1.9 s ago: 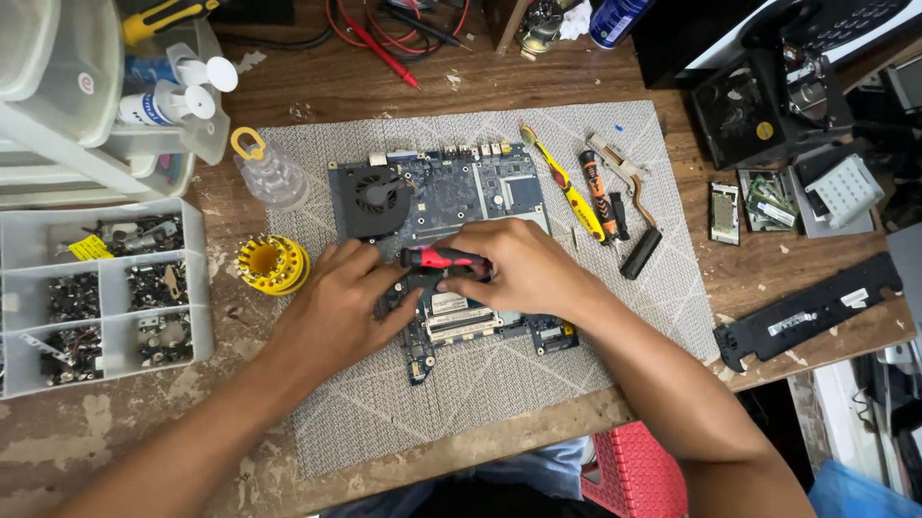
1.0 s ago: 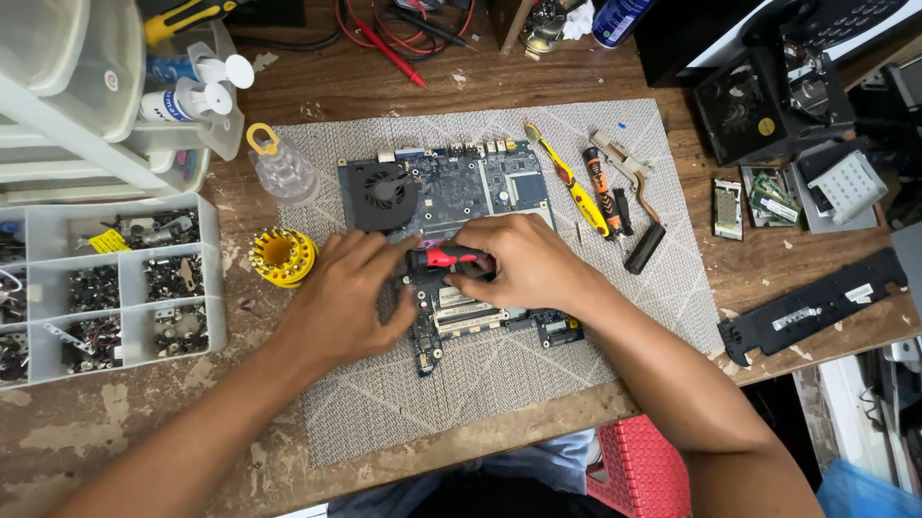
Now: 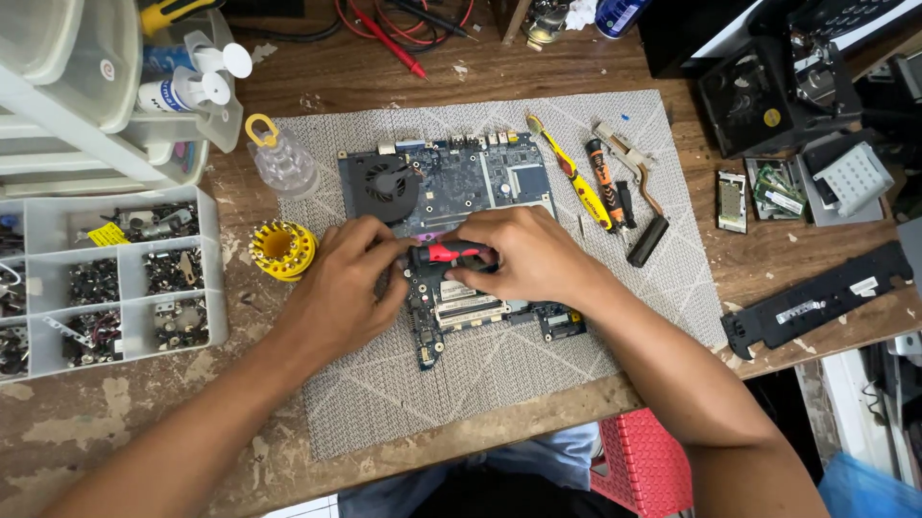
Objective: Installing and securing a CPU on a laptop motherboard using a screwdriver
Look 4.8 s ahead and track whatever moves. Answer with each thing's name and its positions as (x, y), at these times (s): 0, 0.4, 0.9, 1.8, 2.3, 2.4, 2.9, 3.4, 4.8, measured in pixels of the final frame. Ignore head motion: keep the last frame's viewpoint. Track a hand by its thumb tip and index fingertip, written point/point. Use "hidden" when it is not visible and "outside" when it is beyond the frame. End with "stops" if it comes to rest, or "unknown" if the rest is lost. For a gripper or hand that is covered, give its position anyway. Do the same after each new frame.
red and black screwdriver: (452, 253) (454, 261) (453, 257) (527, 174) (556, 180) stops
left hand: (396, 271)/(410, 253) (412, 281)/(412, 254) (420, 282)/(416, 247) (420, 282)/(418, 250) (419, 280)/(415, 249) (418, 283)/(416, 251) (420, 282)/(419, 245) (411, 262)/(414, 235) (402, 283)/(424, 234)
right hand: (455, 274)/(451, 251) (457, 276)/(458, 262) (457, 277)/(457, 260) (528, 197)/(524, 163) (533, 189)/(530, 160) (489, 220)/(472, 202) (442, 247)/(424, 238) (450, 253)/(424, 217) (449, 280)/(434, 250)

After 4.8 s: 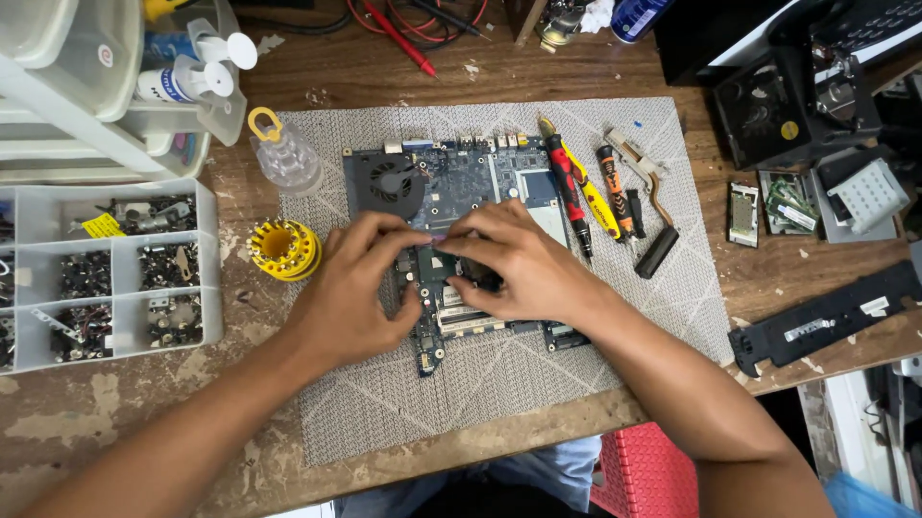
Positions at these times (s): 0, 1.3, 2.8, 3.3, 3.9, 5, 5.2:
left hand: (403, 288)/(427, 238) (421, 283)/(423, 258) (435, 266)/(446, 254) (436, 257)/(445, 249) (429, 250)/(433, 246) (426, 285)/(433, 269) (428, 285)/(436, 261)
right hand: (451, 286)/(437, 255) (454, 280)/(452, 265) (473, 279)/(465, 244) (473, 278)/(463, 242) (462, 250)/(451, 249) (475, 265)/(458, 269) (475, 266)/(458, 270)

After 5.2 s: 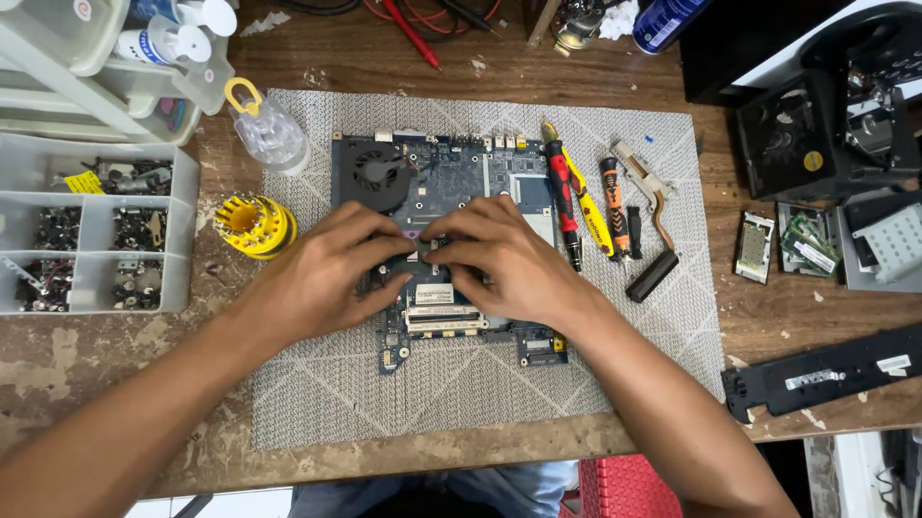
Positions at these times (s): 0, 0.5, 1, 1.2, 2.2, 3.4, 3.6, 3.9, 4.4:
left hand: (400, 280)/(411, 256) (374, 276)/(408, 234) (373, 267)/(398, 263) (370, 266)/(393, 269) (374, 272)/(390, 269) (402, 280)/(415, 246) (399, 278)/(413, 237) (401, 270)/(411, 234) (403, 257)/(413, 243)
right hand: (451, 267)/(432, 268) (431, 277)/(434, 270) (429, 276)/(435, 270) (431, 275)/(436, 272) (434, 278)/(431, 273) (434, 279)/(421, 222) (436, 281)/(420, 232) (429, 269)/(422, 238) (450, 235)/(428, 233)

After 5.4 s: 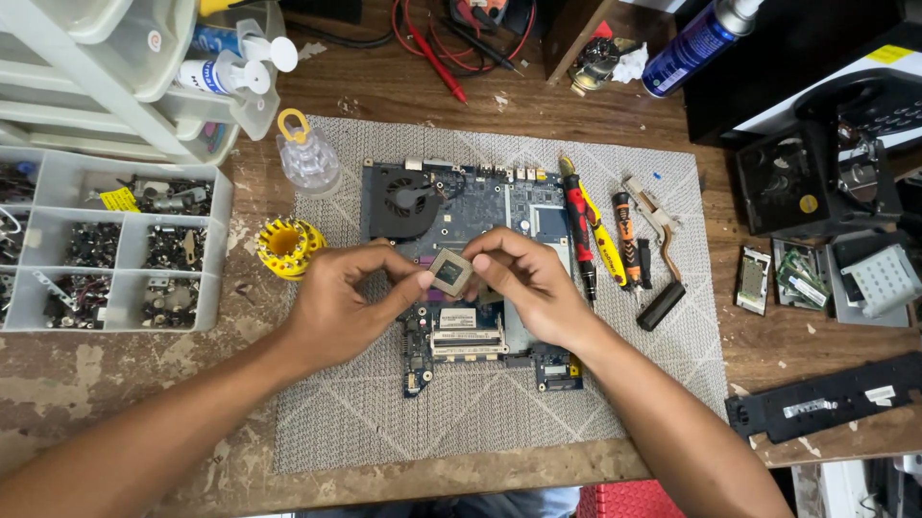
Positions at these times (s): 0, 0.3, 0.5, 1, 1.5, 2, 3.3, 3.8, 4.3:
square green CPU chip: (449, 272) (451, 275) (453, 275) (461, 248) (479, 238) (480, 247) (444, 272) (438, 281) (439, 283)
left hand: (424, 283)/(427, 289) (426, 290)/(429, 298) (424, 283)/(434, 285) (388, 257)/(409, 224) (391, 264)/(416, 235) (397, 268)/(420, 241) (397, 268)/(421, 252) (421, 300)/(427, 275) (424, 305)/(424, 290)
right hand: (480, 261)/(456, 260) (479, 258)/(456, 262) (483, 259)/(458, 264) (480, 263)/(468, 243) (514, 239)/(482, 235) (517, 245)/(484, 240) (459, 296)/(459, 276) (451, 299)/(450, 283) (453, 303)/(456, 293)

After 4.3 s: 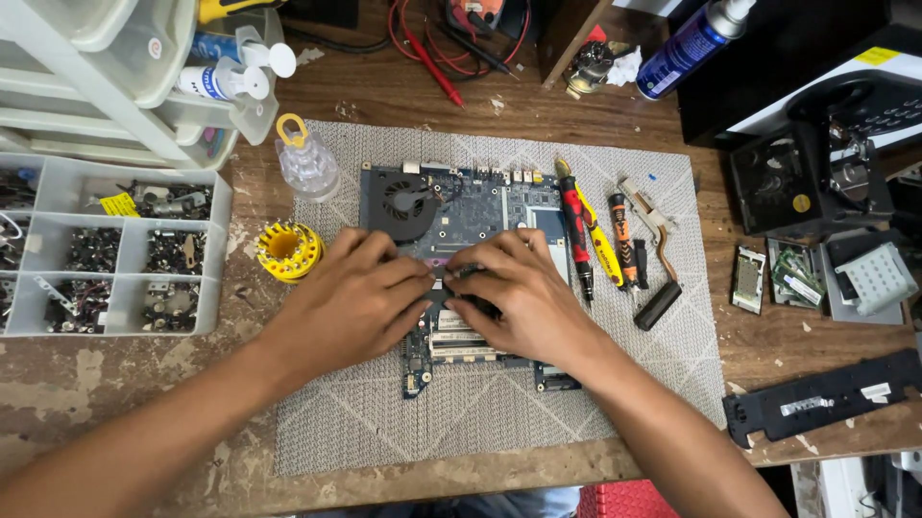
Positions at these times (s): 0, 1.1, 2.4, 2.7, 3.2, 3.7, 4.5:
square green CPU chip: (436, 285) (441, 278) (430, 306) (442, 277) (435, 284) stops
left hand: (422, 307)/(422, 293) (423, 306)/(438, 252) (421, 278)/(430, 258) (419, 277)/(430, 235) (416, 300)/(427, 284) (420, 304)/(424, 287) (428, 302)/(430, 287)
right hand: (451, 305)/(454, 295) (457, 300)/(455, 258) (452, 318)/(446, 308) (459, 300)/(451, 275) (450, 305)/(444, 281) (454, 305)/(449, 291) (450, 301)/(447, 293)

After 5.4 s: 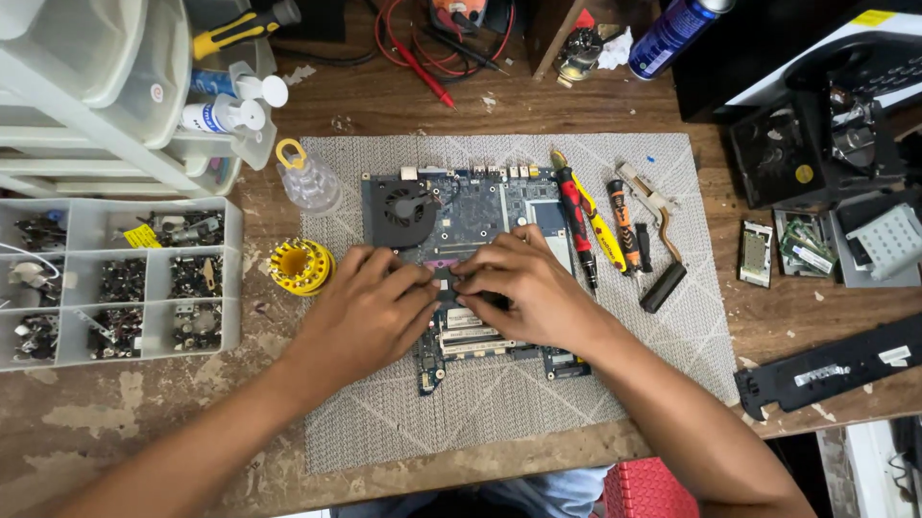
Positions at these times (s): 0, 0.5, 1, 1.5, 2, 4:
left hand: (432, 307)/(427, 297) (435, 306)/(436, 279) (429, 289)/(442, 278) (417, 279)/(439, 270) (412, 299)/(426, 292) unknown
right hand: (462, 303)/(464, 303) (459, 305)/(445, 276) (449, 311)/(446, 308) (454, 309)/(448, 300) (450, 307)/(447, 300) (462, 307)/(451, 294)

